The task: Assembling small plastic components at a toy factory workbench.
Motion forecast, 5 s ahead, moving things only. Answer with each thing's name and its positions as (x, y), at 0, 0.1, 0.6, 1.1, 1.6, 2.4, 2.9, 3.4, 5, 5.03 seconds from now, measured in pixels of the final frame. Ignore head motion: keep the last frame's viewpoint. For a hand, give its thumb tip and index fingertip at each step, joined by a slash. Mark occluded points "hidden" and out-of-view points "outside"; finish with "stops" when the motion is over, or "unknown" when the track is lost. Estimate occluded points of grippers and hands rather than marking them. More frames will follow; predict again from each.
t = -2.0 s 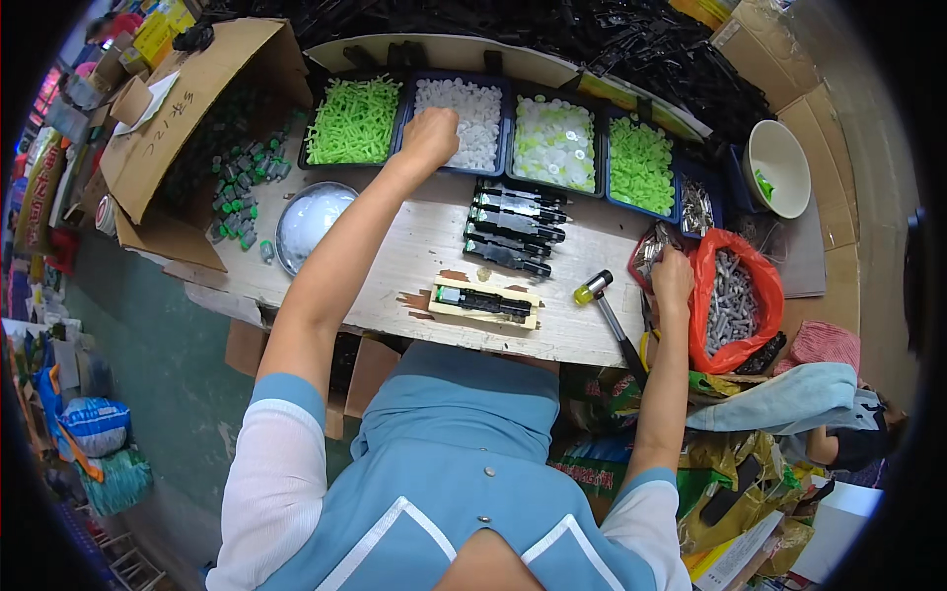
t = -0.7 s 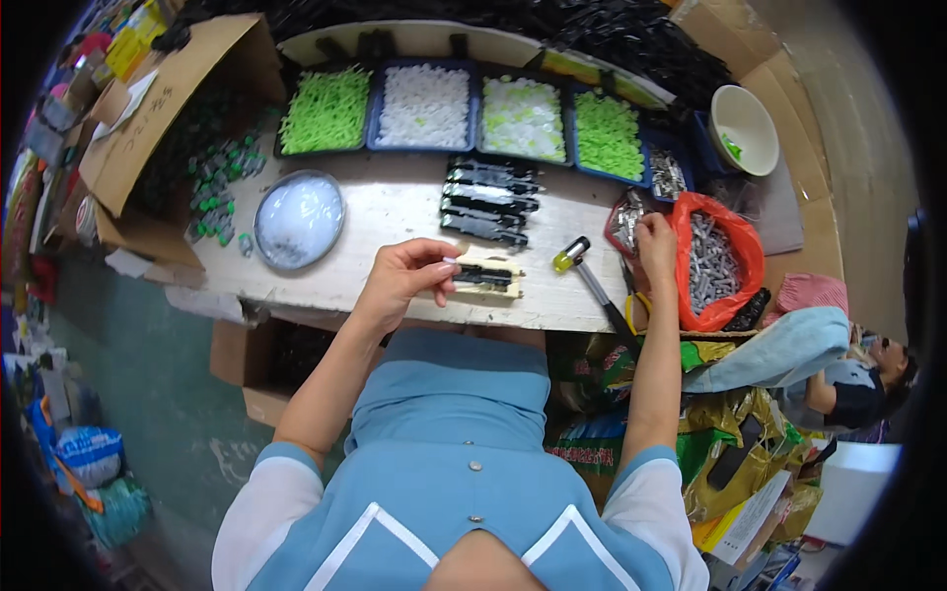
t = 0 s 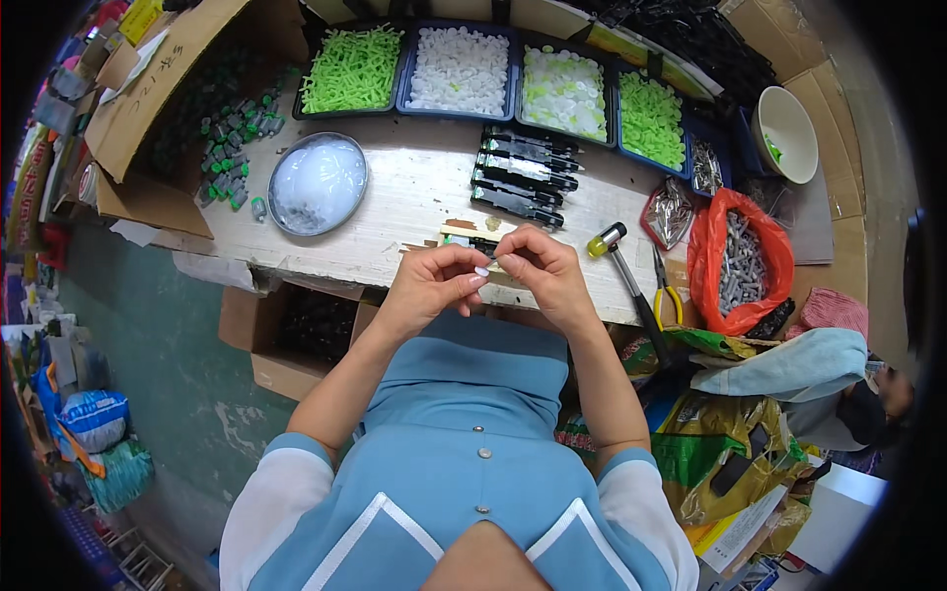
flat white plastic gear: hidden hidden hidden hidden hidden hidden hidden hidden (545, 99) (546, 118)
left hand: (481, 277)/(488, 263) (483, 277)/(489, 263) (484, 276)/(488, 265) (480, 281)/(481, 255) (477, 266)/(483, 249) (464, 237)/(467, 226) (474, 249)/(466, 234) (472, 250)/(464, 234) (551, 106)/(551, 108) (550, 121)/(548, 125)
right hand: (500, 261)/(501, 259) (496, 260)/(498, 258) (491, 258)/(495, 259) (487, 264)/(491, 264) (492, 266)/(492, 259) (487, 247)/(487, 242) (495, 241)/(496, 232) (498, 255)/(485, 247) (595, 235)/(599, 228) (595, 235)/(598, 228)

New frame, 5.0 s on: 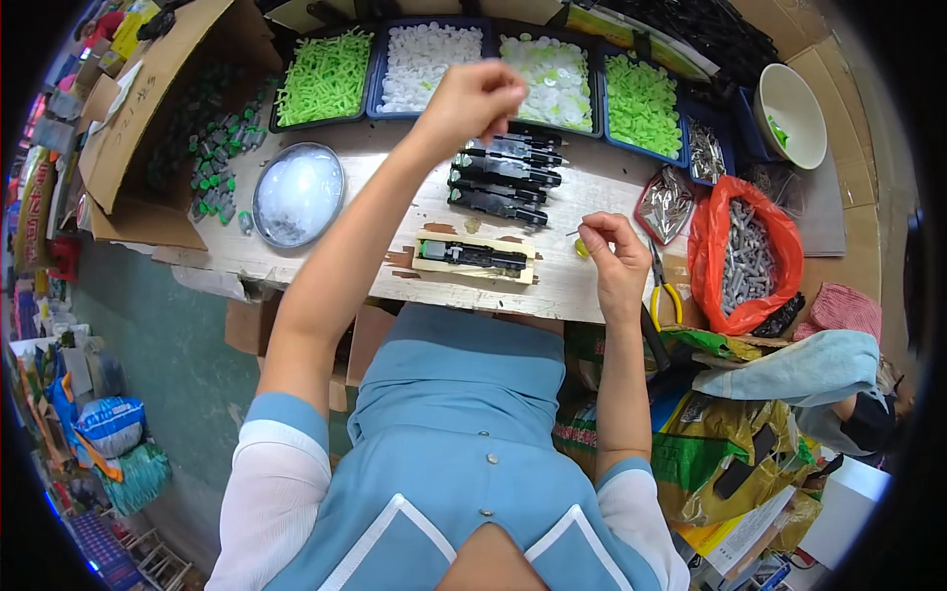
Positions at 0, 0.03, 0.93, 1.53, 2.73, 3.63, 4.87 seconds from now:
flat white plastic gear: (518, 92) (519, 112) (490, 269) (474, 255) hidden hidden hidden
thin metal axle pin: (573, 232) (572, 232) (491, 259) hidden hidden hidden hidden
left hand: (524, 99)/(525, 101) (522, 116)/(523, 120) (484, 272)/(493, 263) (463, 256)/(462, 234) (543, 207)/(536, 200) (633, 113)/(626, 110) (479, 260)/(494, 250)
right hand: (580, 233)/(584, 226) (579, 234)/(583, 226) (500, 259)/(500, 252) (486, 261)/(487, 254) (584, 226)/(583, 218) (664, 221)/(656, 210) (527, 261)/(524, 250)

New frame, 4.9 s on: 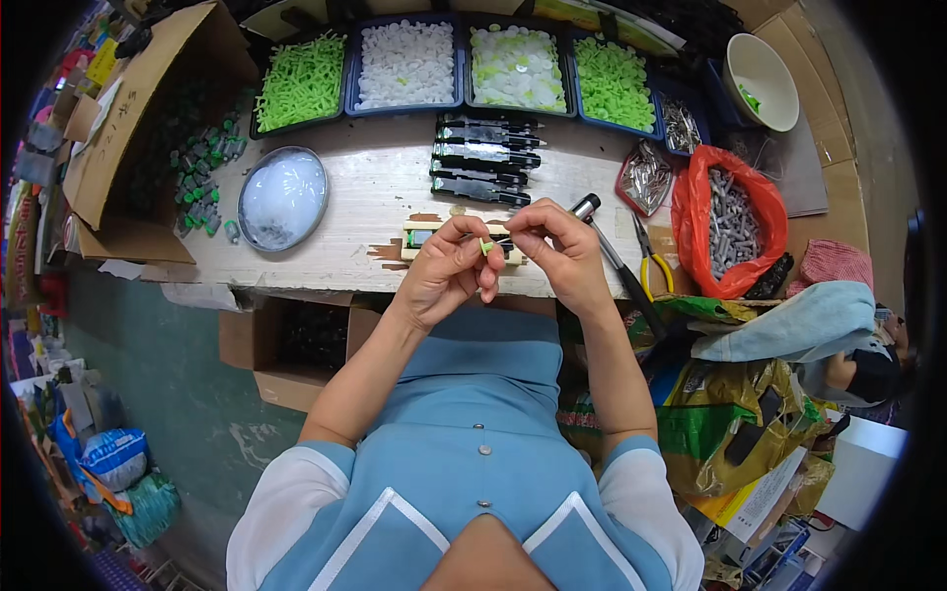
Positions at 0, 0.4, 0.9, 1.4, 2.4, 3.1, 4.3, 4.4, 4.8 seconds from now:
left hand: (468, 242)/(482, 232) (468, 244)/(476, 239) (467, 248)/(477, 241) (467, 252)/(473, 245) (453, 253)/(447, 238) (452, 251)/(453, 243) (457, 246)/(458, 239) (456, 242)/(455, 234) (457, 230)/(456, 220)
right hand: (515, 239)/(511, 229) (509, 239)/(505, 230) (495, 246)/(490, 237) (493, 240)/(486, 231) (481, 250)/(481, 245) (477, 246)/(475, 246) (718, 222)/(721, 218) (714, 224)/(717, 220) (716, 218)/(715, 205)

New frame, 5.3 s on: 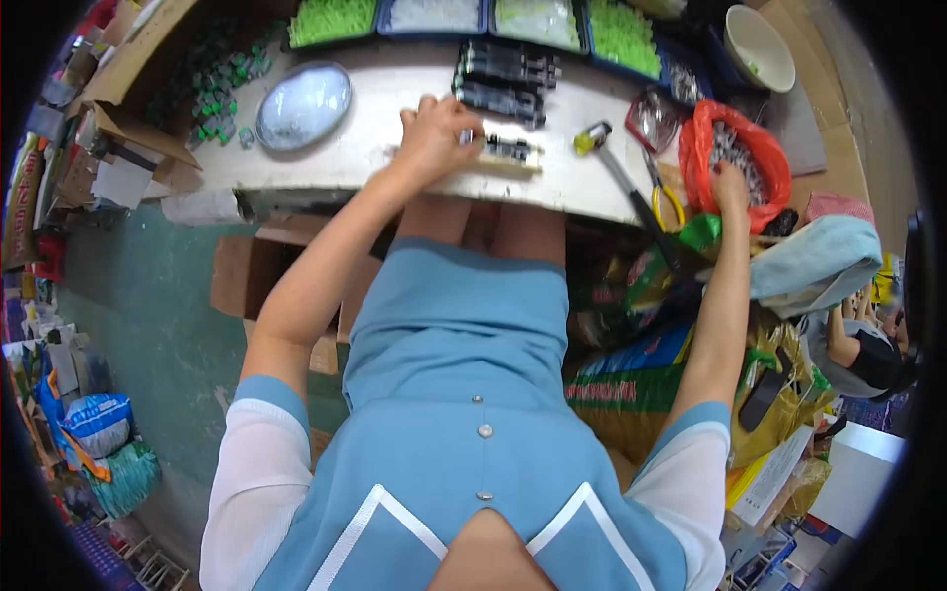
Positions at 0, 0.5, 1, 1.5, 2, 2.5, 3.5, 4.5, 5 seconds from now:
green plastic plunger rod: hidden hidden hidden (322, 10) (294, 141) (292, 140) (445, 138) (474, 152) (495, 155)
grey plastic tube: hidden hidden hidden hidden (717, 137) (648, 135) (472, 128) (502, 148) (523, 150)
left hand: (477, 151)/(478, 139) (326, 35)/(325, 31) (346, 10)/(341, 4) (322, 2)/outside (286, 142)/(285, 134) (285, 146)/(286, 139) (430, 130)/(436, 126) (466, 142)/(469, 139) (480, 165)/(480, 146)
right hand: (709, 172)/(718, 168) (713, 196)/(716, 201) (714, 198)/(719, 200) (718, 199)/(722, 202) (720, 155)/(724, 145) (654, 153)/(657, 143) (493, 156)/(491, 141) (519, 168)/(518, 160) (536, 158)/(538, 163)

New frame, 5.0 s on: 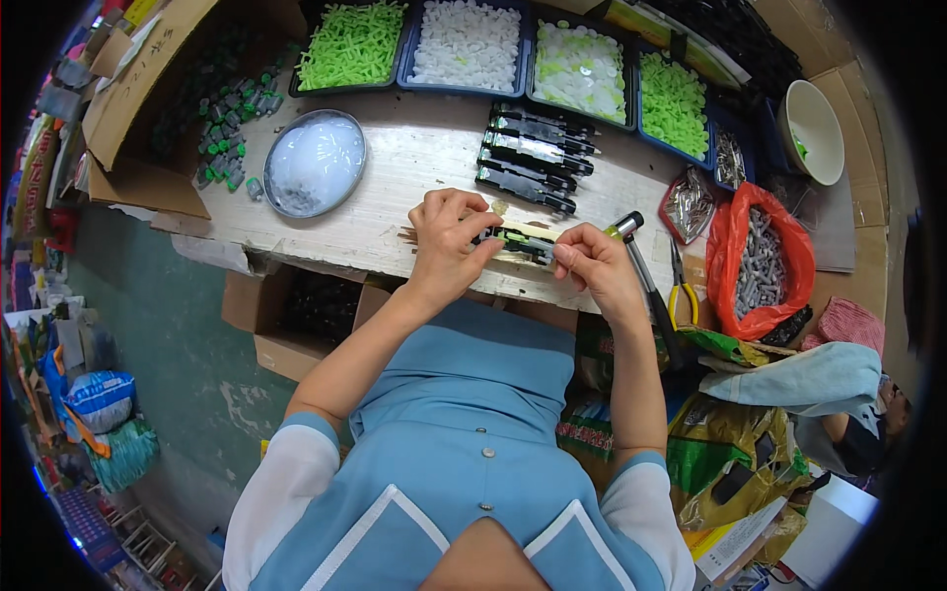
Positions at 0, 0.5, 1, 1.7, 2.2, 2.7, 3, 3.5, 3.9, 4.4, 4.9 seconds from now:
black plastic cover: hidden hidden hidden hidden hidden outside outside (680, 63) (523, 233) (492, 235) (483, 229)
black plastic cover: hidden hidden hidden hidden hidden outside outside (582, 59) (574, 66) stops
black plastic cover: hidden hidden hidden hidden hidden (627, 2) (614, 8) (527, 127) (478, 196) stops
left hand: (496, 247)/(497, 226) (497, 246)/(498, 223) (494, 248)/(497, 244) (498, 245)/(500, 242) (486, 254)/(492, 247) (488, 257)/(495, 251) (488, 256)/(495, 250) (491, 250)/(496, 244) (499, 241)/(492, 190) (466, 258)/(465, 218) (459, 246)/(463, 205)

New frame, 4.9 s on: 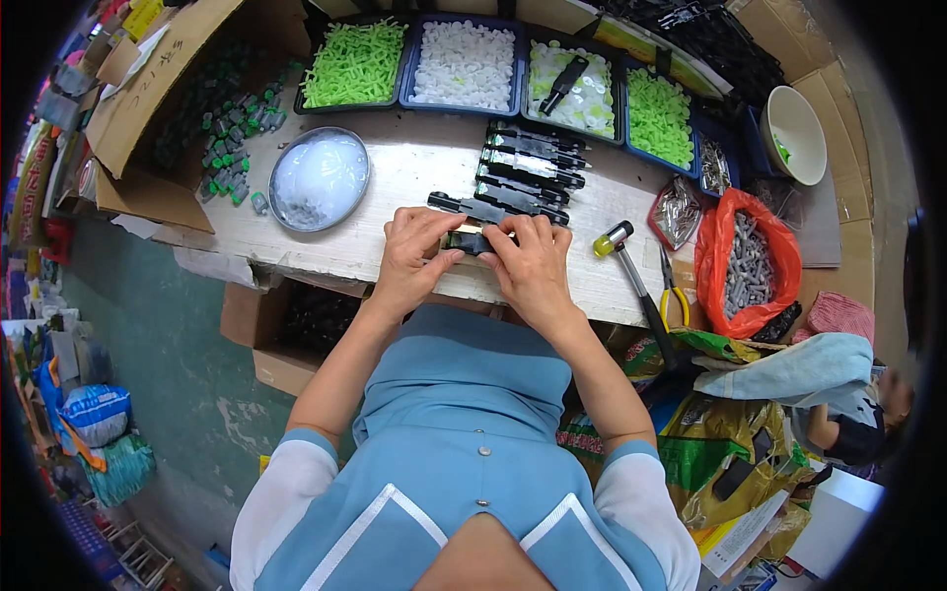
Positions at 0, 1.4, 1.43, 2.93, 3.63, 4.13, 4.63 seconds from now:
small mallet with yellow tip: (636, 281) (600, 298) (606, 303) (587, 267) (548, 248) (643, 290) (642, 289)
black toy chassis with green tip: (481, 248) (481, 248) (481, 248) (481, 248) (481, 248) (513, 245) (484, 216)
black plastic cover: (481, 242) (495, 242) (495, 242) (495, 242) (495, 242) (514, 238) (484, 210)
left hand: (460, 258)/(463, 219) (454, 249)/(504, 248) (455, 249)/(504, 248) (460, 247)/(490, 204) (498, 295)/(511, 275) (488, 248)/(505, 229) (489, 183)/(499, 171)
right hand: (490, 256)/(490, 232) (565, 280)/(572, 270) (569, 278)/(576, 270) (535, 236)/(542, 221) (489, 235)/(491, 214) (630, 267)/(636, 249) (628, 258)/(631, 244)

